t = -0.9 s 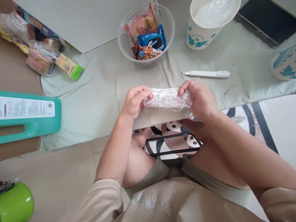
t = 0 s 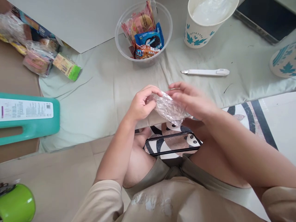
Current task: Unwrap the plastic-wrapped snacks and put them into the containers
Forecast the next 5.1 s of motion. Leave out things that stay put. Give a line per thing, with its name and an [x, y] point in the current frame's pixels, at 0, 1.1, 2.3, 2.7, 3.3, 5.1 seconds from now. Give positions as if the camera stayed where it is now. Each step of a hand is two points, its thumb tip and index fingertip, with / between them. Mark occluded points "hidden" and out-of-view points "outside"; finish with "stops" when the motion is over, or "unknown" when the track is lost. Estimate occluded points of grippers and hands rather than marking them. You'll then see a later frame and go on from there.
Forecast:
clear plastic wrap: [169, 109] [158, 102] [167, 93] [177, 83] hidden hidden
white paper bowl with teal leaf pattern: [209, 20] [209, 20] [209, 20] [209, 20] [209, 20] outside
left hand: [154, 103]/[162, 98] [152, 93]/[149, 82] [170, 99]/[162, 92] [179, 88]/[166, 87] [206, 17]/[209, 22] outside
right hand: [170, 95]/[172, 89] [162, 113]/[164, 111] [169, 90]/[169, 91] [186, 68]/[182, 81] [240, 33]/[237, 37] outside

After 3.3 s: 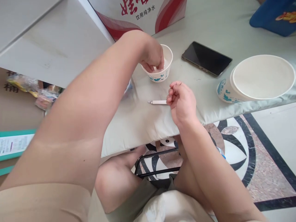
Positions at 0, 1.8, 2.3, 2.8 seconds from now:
white paper bowl with teal leaf pattern: [160, 67] [213, 16] outside outside
left hand: [155, 70]/[161, 71] [191, 13]/[187, 16] outside/[187, 6] [125, 72]/[129, 98]
right hand: [172, 86]/[172, 88] [229, 3]/outside outside [123, 97]/[113, 79]

